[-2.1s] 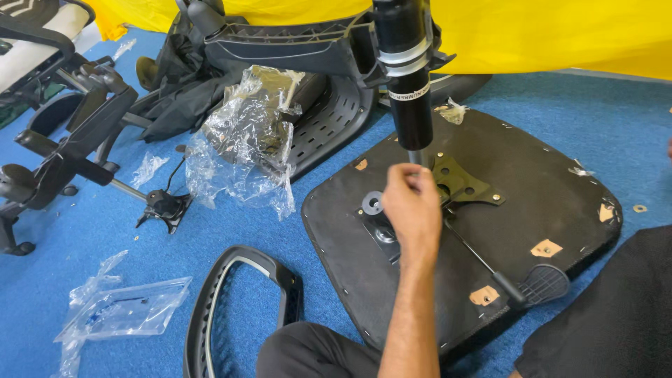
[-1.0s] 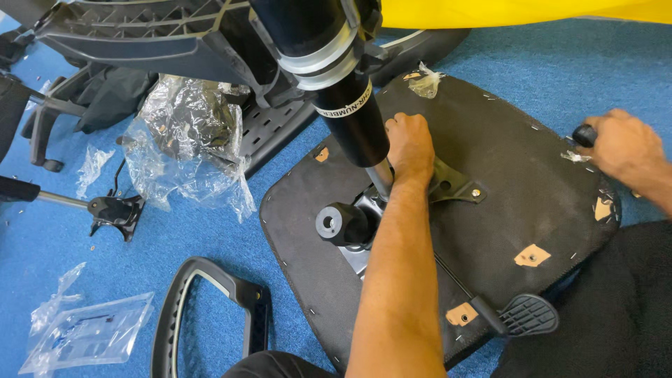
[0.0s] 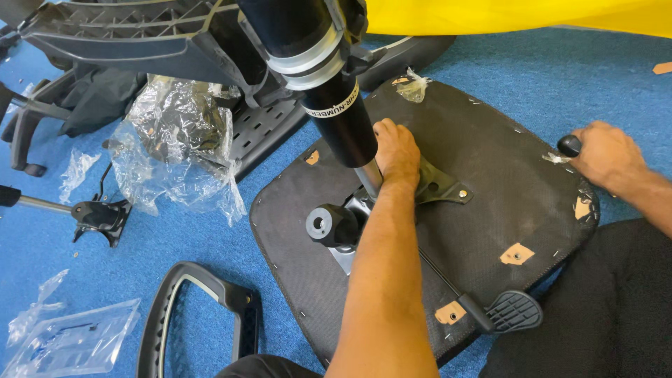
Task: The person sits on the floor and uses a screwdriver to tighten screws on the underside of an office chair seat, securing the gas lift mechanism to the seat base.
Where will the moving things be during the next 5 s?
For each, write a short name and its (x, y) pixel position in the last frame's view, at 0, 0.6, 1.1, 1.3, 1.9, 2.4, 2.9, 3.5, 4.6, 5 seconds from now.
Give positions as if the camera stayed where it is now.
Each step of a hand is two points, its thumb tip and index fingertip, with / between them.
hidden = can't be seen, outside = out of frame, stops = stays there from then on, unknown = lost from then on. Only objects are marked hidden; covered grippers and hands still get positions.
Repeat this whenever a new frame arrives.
black-handled screwdriver: (571, 146) (571, 148) (590, 135) (561, 164) (528, 211) (529, 217) (531, 217) (532, 212) (528, 216) (530, 218)
small metal screw: hidden hidden (572, 135) (538, 155) (502, 208) (504, 215) stops
left hand: (404, 138)/(394, 135) (402, 142)/(396, 138) (411, 137)/(407, 133) (407, 136)/(399, 132) (461, 197)/(459, 193) (466, 188)/(456, 181) (466, 197)/(463, 186) (468, 189)/(459, 180) (467, 199)/(454, 183) (464, 187)/(454, 180)
right hand: (560, 162)/(567, 146) (565, 163)/(567, 152) (575, 148)/(587, 137) (545, 171)/(557, 160) (517, 223)/(516, 204) (515, 226)/(517, 213) (514, 225)/(517, 212) (514, 224)/(516, 210) (516, 227)/(514, 212) (514, 230)/(513, 214)

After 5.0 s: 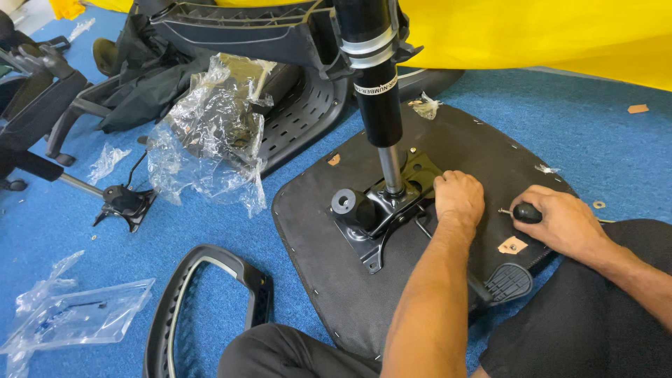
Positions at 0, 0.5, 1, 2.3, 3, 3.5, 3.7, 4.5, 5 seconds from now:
black-handled screwdriver: (528, 213) (542, 204) (544, 256) (487, 327) (477, 310) (417, 247) (440, 303) (443, 306) (456, 304)
small metal screw: (504, 211) (518, 204) (516, 263) hidden hidden hidden hidden (373, 268) (372, 275)
left hand: (471, 189)/(462, 184) (520, 208)/(507, 195) (508, 264)/(499, 261) (404, 316)/(411, 308) (371, 266)/(369, 268) (358, 271)/(356, 275) (353, 270)/(350, 271) (371, 272)/(364, 265) (369, 272)/(364, 265)
right hand: (514, 223)/(514, 209) (532, 215)/(531, 196) (522, 269)/(523, 251) (509, 342)/(476, 308) (471, 333)/(482, 292) (399, 266)/(409, 263) (391, 276)/(402, 273) (402, 288)/(401, 274) (409, 275)/(408, 269)

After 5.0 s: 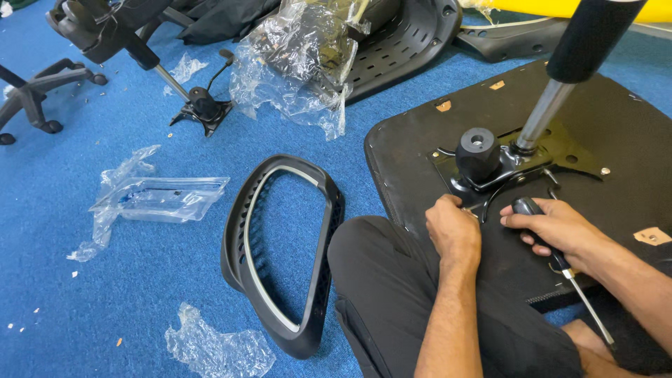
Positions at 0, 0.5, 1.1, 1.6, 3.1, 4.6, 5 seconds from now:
black-handled screwdriver: (558, 257) (546, 206) (519, 162) (516, 169) (489, 169) (492, 173) (487, 177)
left hand: (466, 208)/(460, 202) (475, 211)/(479, 210) (480, 214)/(473, 208) (477, 214)/(472, 210) (480, 213)/(472, 211) (474, 217)/(468, 213) (469, 216)/(465, 210)
right hand: (505, 221)/(502, 217) (524, 161)/(520, 162) (538, 139)/(552, 116) (523, 152)/(550, 128) (505, 152)/(506, 112) (524, 160)/(494, 141) (506, 170)/(494, 134)

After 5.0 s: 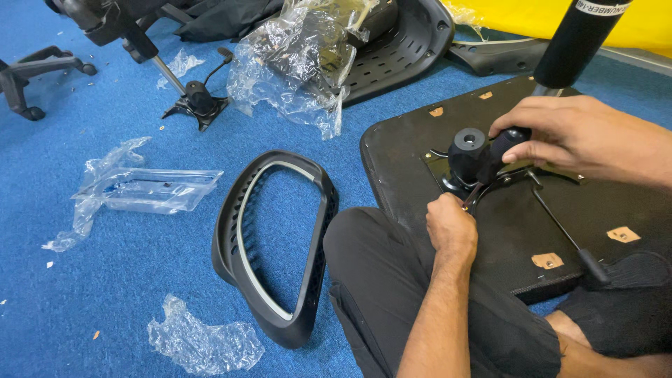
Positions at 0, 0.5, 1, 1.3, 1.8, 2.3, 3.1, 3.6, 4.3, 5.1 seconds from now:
right hand: (507, 162)/(496, 129) (509, 154)/(484, 129) (505, 147)/(518, 118) (509, 152)/(500, 120) (529, 148)/(499, 125) (517, 154)/(514, 123) (522, 159)/(497, 133) (522, 159)/(497, 133) (522, 156)/(501, 129) (523, 161)/(501, 128)

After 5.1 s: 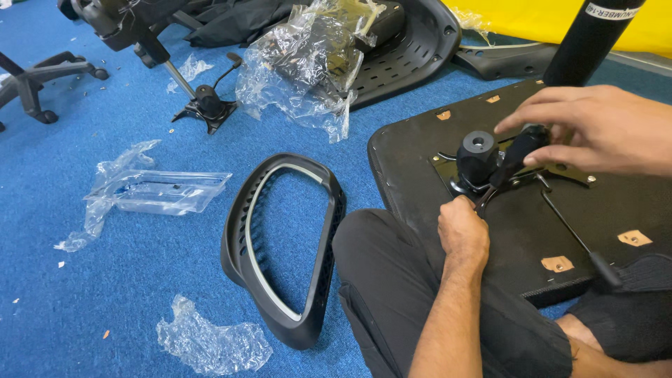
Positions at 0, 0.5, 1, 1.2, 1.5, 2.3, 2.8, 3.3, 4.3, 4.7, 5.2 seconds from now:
right hand: (530, 164)/(508, 131) (536, 157)/(517, 138) (531, 164)/(521, 132) (524, 158)/(516, 125) (537, 157)/(512, 134) (527, 162)/(509, 131) (524, 170)/(519, 139) (522, 165)/(530, 135) (523, 161)/(507, 130) (529, 165)/(503, 137) (520, 163)/(506, 128)

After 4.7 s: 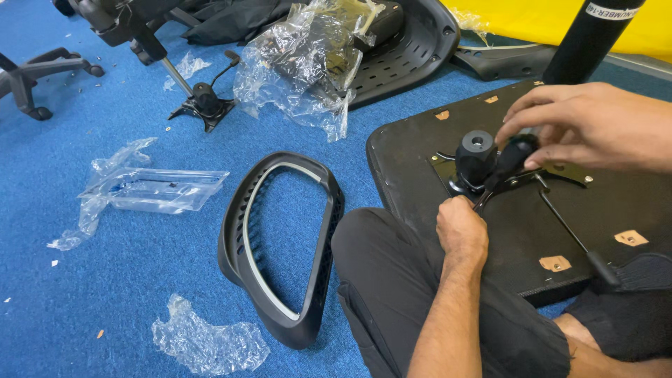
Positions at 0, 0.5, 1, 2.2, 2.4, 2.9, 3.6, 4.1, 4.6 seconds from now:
right hand: (529, 165)/(504, 136) (521, 162)/(507, 127) (528, 157)/(505, 141) (526, 158)/(505, 139) (523, 156)/(519, 127) (520, 163)/(502, 132) (522, 163)/(518, 127) (518, 164)/(512, 130) (523, 167)/(508, 139)

